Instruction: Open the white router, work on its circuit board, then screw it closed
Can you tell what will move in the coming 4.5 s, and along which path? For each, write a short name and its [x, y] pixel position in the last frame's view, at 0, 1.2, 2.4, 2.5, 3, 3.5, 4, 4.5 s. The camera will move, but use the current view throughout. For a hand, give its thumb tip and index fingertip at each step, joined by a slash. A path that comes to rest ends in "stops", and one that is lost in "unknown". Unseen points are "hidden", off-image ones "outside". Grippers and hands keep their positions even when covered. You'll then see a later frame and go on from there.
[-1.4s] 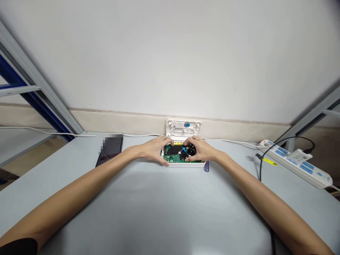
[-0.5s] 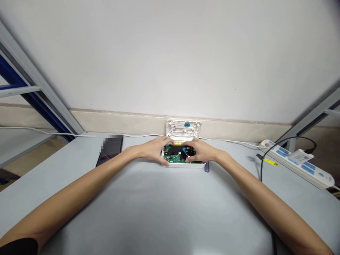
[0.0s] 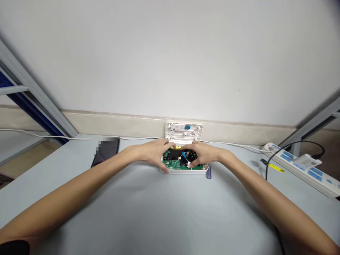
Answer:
right hand: [191, 168]/[179, 150] [190, 166]/[188, 153] stops

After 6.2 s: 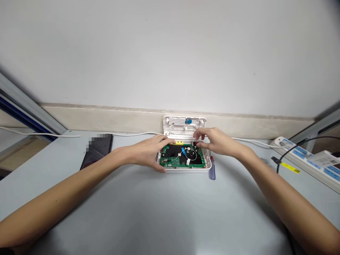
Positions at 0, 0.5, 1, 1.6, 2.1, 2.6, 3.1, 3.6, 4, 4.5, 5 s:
right hand: [199, 145]/[195, 141] [201, 146]/[198, 143] [200, 146]/[199, 144] [201, 146]/[204, 151] [201, 147]/[201, 149] [202, 147]/[200, 147] [200, 145]/[201, 147] [195, 146]/[200, 149] [193, 146]/[197, 146] stops

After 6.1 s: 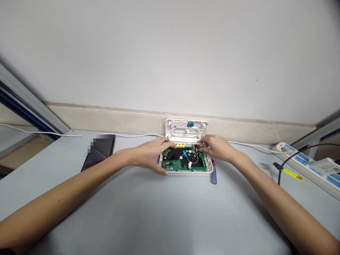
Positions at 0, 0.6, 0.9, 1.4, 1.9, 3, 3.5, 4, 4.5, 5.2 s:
left hand: [168, 174]/[177, 148] [167, 174]/[177, 148] [175, 165]/[181, 157] [175, 159]/[181, 160] [174, 158]/[178, 159] [179, 175]/[188, 153] [178, 176]/[188, 156] [178, 175]/[188, 156] [179, 163]/[181, 156] [167, 135]/[170, 125]
right hand: [201, 148]/[201, 146] [197, 150]/[193, 147] [191, 160]/[187, 156] [190, 159]/[186, 155] [196, 155]/[191, 149] [197, 155]/[193, 153] [196, 155]/[193, 152] [196, 155]/[191, 151] [195, 154]/[189, 150] [207, 134]/[204, 134]

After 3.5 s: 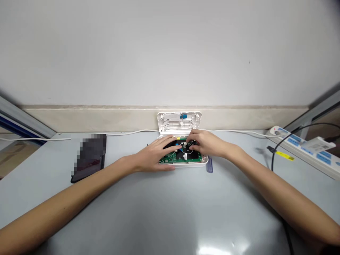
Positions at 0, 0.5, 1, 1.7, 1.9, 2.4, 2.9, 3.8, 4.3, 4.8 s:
white router cover: [179, 123] [179, 123] [179, 123] [178, 123] [180, 123] [179, 123] [181, 130] stops
blue fiber connector: [180, 148] [180, 148] [180, 148] [180, 148] [180, 148] [180, 148] [180, 148] [178, 147] [180, 153] [184, 128]
left hand: [172, 170]/[182, 149] [172, 169]/[182, 149] [172, 157]/[174, 150] [159, 130]/[161, 119] [163, 135]/[161, 117] [164, 130]/[150, 103] [173, 133]/[177, 118] [172, 135]/[178, 120] [172, 135]/[178, 120] [174, 137]/[177, 119]
right hand: [190, 147]/[187, 145] [190, 147]/[185, 144] [188, 147]/[183, 143] [200, 125]/[197, 126] [202, 121]/[200, 125] [204, 120]/[204, 121] [202, 127]/[202, 130] [183, 149]/[185, 149] [185, 153]/[187, 153] [188, 131]/[188, 133]

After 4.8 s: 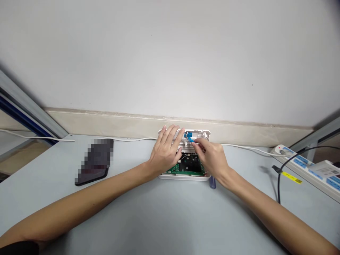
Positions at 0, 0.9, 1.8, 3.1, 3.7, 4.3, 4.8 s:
blue fiber connector: [191, 140] [195, 137] [192, 174] [189, 142] [188, 143] [186, 145] [186, 146]
right hand: [194, 143]/[194, 144] [199, 140]/[199, 143] [202, 171]/[197, 175] [195, 146]/[191, 143] [192, 147]/[188, 143] [191, 149]/[189, 146] [190, 147]/[189, 147]

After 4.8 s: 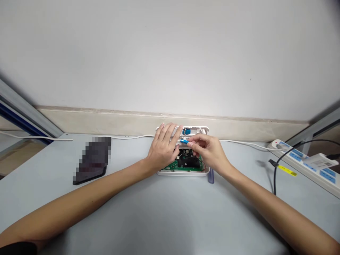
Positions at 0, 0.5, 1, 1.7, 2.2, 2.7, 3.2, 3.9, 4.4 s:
blue fiber connector: [184, 142] [183, 144] [184, 143] [195, 132] stops
right hand: [188, 143]/[187, 143] [187, 144]/[186, 146] [187, 146]/[188, 149] [201, 135]/[202, 140] [200, 133]/[198, 134] [201, 132]/[197, 133] [200, 133]/[198, 132] stops

